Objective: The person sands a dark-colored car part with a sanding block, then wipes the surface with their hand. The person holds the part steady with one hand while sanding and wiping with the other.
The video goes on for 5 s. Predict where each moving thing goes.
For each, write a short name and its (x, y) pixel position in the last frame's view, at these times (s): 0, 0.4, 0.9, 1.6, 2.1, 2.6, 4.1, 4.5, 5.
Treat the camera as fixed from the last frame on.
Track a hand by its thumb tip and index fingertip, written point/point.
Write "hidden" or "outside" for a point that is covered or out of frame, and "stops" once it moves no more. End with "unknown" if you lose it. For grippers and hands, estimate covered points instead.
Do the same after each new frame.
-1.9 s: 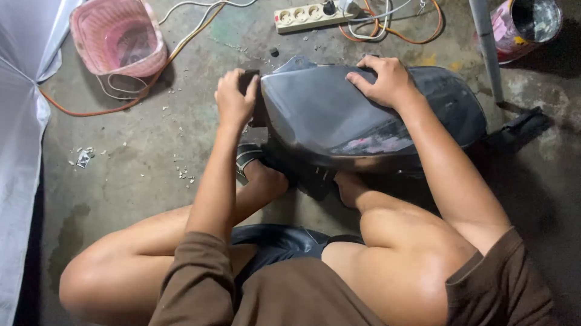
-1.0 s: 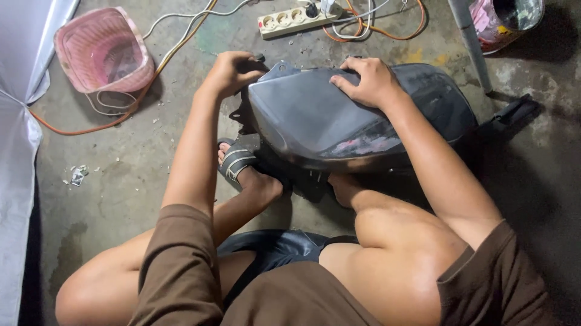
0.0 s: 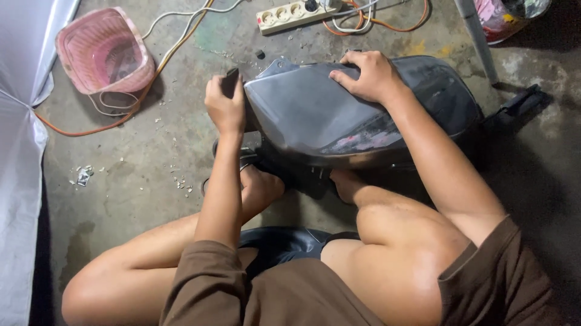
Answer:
folded dark sandpaper: (230, 82) (231, 87) (229, 81) (230, 92) (233, 82) (238, 91) (240, 111) stops
left hand: (240, 78)/(230, 82) (241, 84)/(230, 83) (237, 77)/(227, 80) (238, 86)/(228, 87) (241, 78)/(229, 74) (245, 83)/(236, 87) (247, 108)/(239, 105) stops

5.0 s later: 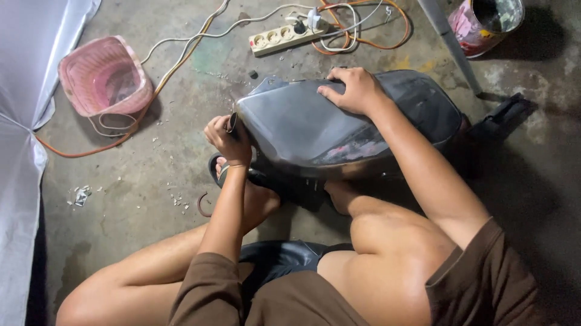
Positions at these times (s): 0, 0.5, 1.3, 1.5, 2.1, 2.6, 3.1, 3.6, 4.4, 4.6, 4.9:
folded dark sandpaper: (232, 125) (224, 121) (217, 106) (197, 112) (228, 111) (203, 110) (210, 110) (232, 125) (230, 121) (230, 96) (235, 121)
left hand: (237, 118)/(230, 117) (229, 114)/(219, 113) (227, 103)/(214, 99) (204, 106)/(191, 105) (239, 106)/(220, 106) (210, 105)/(203, 103) (220, 103)/(208, 101) (242, 118)/(228, 122) (237, 113)/(226, 119) (237, 90)/(227, 93) (242, 112)/(231, 120)
right hand: (322, 91)/(330, 81) (322, 89)/(330, 81) (323, 86)/(332, 74) (324, 85)/(332, 73) (324, 86)/(333, 74) (325, 80)/(332, 68) (325, 82)/(334, 69) (325, 85)/(334, 74) stops

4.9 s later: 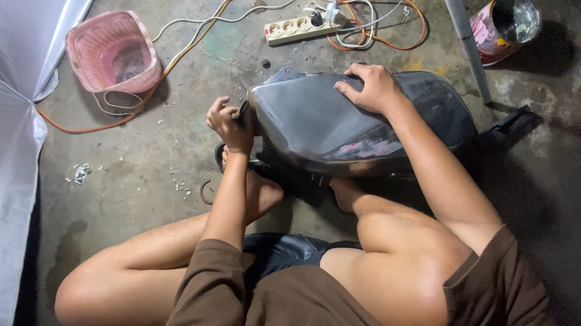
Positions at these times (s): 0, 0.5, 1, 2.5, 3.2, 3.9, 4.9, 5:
folded dark sandpaper: (242, 113) (231, 102) (242, 97) (236, 104) (231, 104) (231, 88) (243, 119) (241, 130)
left hand: (250, 104)/(238, 112) (228, 97)/(225, 101) (254, 92)/(239, 90) (244, 98)/(234, 90) (243, 98)/(232, 88) (243, 84)/(227, 79) (254, 116)/(237, 99) (248, 135)/(238, 113)

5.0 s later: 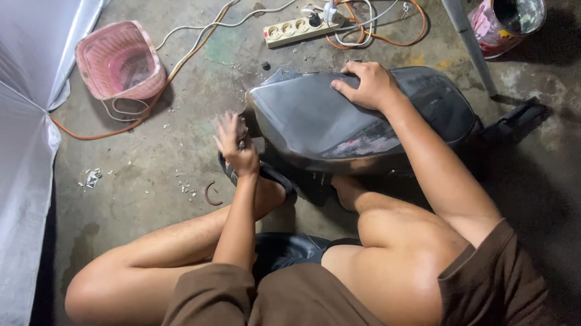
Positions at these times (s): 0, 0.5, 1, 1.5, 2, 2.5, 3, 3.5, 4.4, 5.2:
folded dark sandpaper: (242, 131) (266, 137) (273, 138) (277, 139) (278, 140) (271, 130) (272, 129) (280, 143) (280, 137) (274, 137)
left hand: (249, 136)/(238, 115) (276, 136)/(261, 122) (278, 141)/(268, 127) (287, 145)/(270, 128) (301, 150)/(269, 129) (290, 138)/(262, 119) (295, 139)/(265, 120) (307, 154)/(273, 134) (307, 156)/(274, 134) (299, 147)/(266, 128)

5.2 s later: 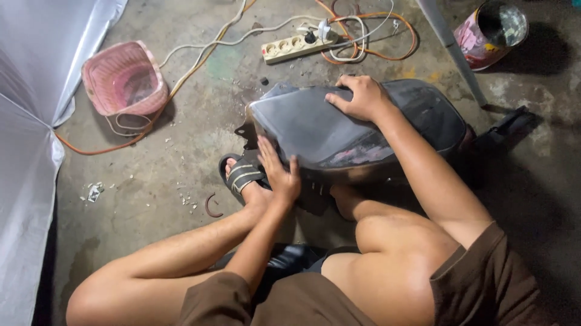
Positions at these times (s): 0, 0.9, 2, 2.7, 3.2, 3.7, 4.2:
folded dark sandpaper: (272, 147) (278, 151) (271, 145) (268, 142) (263, 137) (273, 150) (277, 150)
left hand: (296, 156)/(265, 138) (302, 169)/(272, 147) (294, 158)/(264, 136) (288, 152)/(260, 133) (283, 147)/(257, 130) (298, 163)/(267, 145) (304, 165)/(272, 146)

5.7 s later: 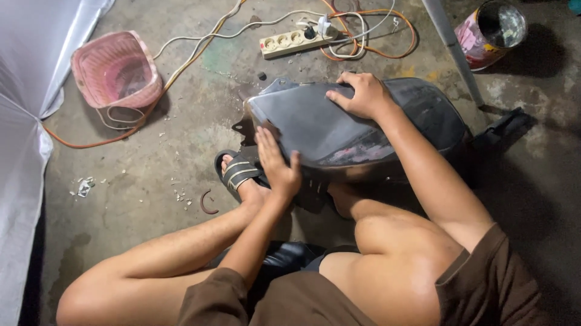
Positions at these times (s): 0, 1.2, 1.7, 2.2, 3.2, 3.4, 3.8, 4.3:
folded dark sandpaper: (271, 134) (272, 128) (272, 130) (273, 136) (282, 149) (270, 129) (271, 133) (266, 133)
left hand: (299, 152)/(267, 130) (298, 148)/(269, 125) (299, 152)/(271, 128) (302, 156)/(270, 134) (314, 170)/(277, 147) (301, 152)/(265, 127) stops

